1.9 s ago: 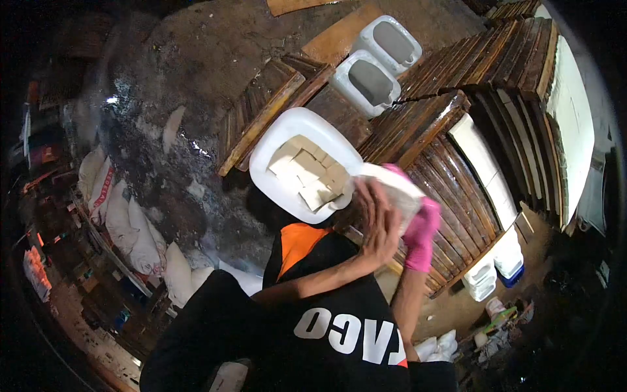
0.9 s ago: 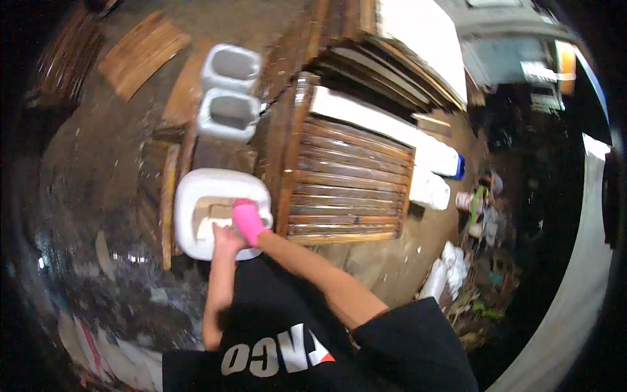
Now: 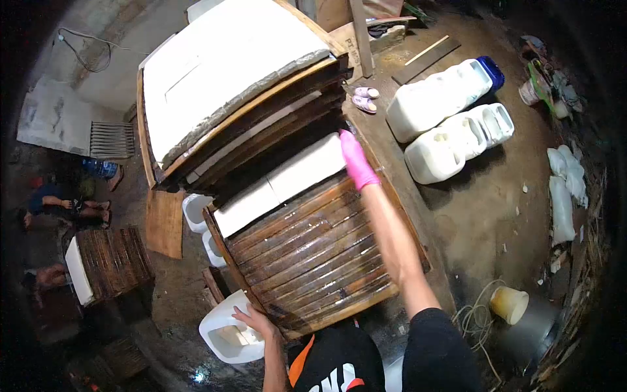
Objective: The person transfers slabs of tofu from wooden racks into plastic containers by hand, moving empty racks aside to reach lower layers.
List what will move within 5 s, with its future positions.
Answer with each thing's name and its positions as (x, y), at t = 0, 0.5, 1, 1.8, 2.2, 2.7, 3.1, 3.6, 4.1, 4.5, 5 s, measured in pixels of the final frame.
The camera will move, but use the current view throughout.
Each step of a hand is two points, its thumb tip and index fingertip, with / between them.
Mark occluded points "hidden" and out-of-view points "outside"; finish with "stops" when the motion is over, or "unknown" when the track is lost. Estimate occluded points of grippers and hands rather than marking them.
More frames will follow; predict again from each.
white tofu slab: (309, 166) (308, 175) (333, 221) (238, 342) (247, 337) (253, 336) hidden hidden hidden hidden hidden
white tofu slab: (263, 195) (263, 195) (263, 195) (263, 195) (263, 195) (263, 195) (263, 195) (263, 195) (263, 195) (272, 204) (288, 310)
small tofu cube: hidden hidden (294, 217) (294, 217) (294, 217) (294, 217) (294, 217) (294, 217) (292, 197) hidden hidden
left hand: (246, 306)/(233, 307) (251, 308)/(240, 304) (321, 232)/(305, 213) (242, 343)/(233, 334) (229, 336)/(226, 333) (230, 332)/(231, 330) (243, 330)/(246, 326) (246, 324)/(249, 317) (236, 325)/(228, 325) (279, 231)/(254, 216) (295, 331)/(263, 310)
right hand: (341, 138)/(336, 134) (318, 142)/(307, 155) (359, 203)/(336, 202) (245, 358)/(245, 356) (240, 323)/(246, 321) (244, 316)/(250, 314) (243, 317)/(248, 313) (248, 325)/(250, 320) (292, 195)/(297, 174) (285, 187)/(281, 179) (302, 307)/(298, 291)

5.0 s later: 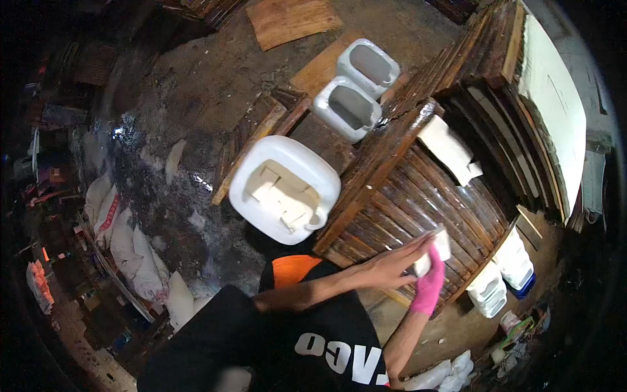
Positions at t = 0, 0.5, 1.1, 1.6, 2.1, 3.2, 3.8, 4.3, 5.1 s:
white tofu slab: (433, 251) (286, 187) hidden hidden hidden hidden hidden hidden hidden
white tofu slab: (458, 162) (458, 162) (458, 162) (458, 162) (453, 146) (419, 223) (289, 200) hidden hidden
white tofu slab: (436, 134) (436, 134) (436, 134) (436, 134) (436, 134) (436, 134) (436, 134) (436, 134) (418, 223)
left hand: (419, 271)/(433, 232) (280, 191)/(271, 176) (311, 178)/(313, 171) (308, 174)/(308, 171) (303, 195)/(311, 186) (408, 241)/(398, 215) (280, 194)/(287, 201) (271, 183)/(286, 186) (383, 230)/(371, 203)
right hand: (424, 253)/(430, 238) (293, 184)/(296, 180) (309, 181)/(311, 178) (301, 188)/(302, 179) (478, 158)/(477, 153) (425, 245)/(426, 230) (284, 185)/(289, 196) (316, 185)/(320, 181) (429, 225)/(445, 212)

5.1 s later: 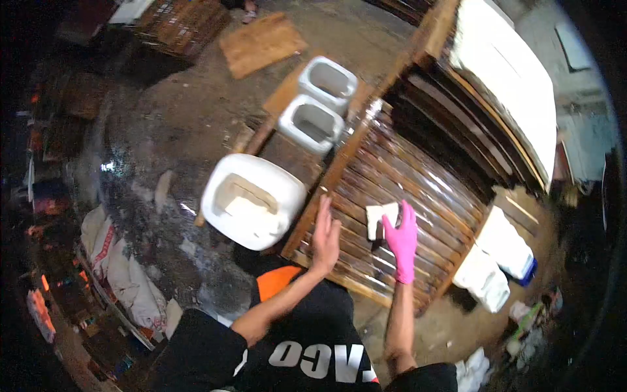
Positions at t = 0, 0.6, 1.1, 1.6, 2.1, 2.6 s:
white plastic container with cut-open top: (253, 201) (253, 201) (253, 201) (258, 201) (250, 192) (238, 227)
white tofu slab: (381, 220) (371, 227) (257, 214) hidden hidden hidden
left hand: (336, 226)/(321, 201) (371, 244)/(354, 214) (229, 211)/(226, 193) (194, 208)/(195, 200) (218, 217)/(219, 208) (211, 250)/(212, 240)
right hand: (390, 218)/(406, 203) (377, 218)/(374, 210) (256, 222)/(261, 212) (231, 203)/(236, 195) (234, 232)/(244, 228) (229, 264)/(230, 261)

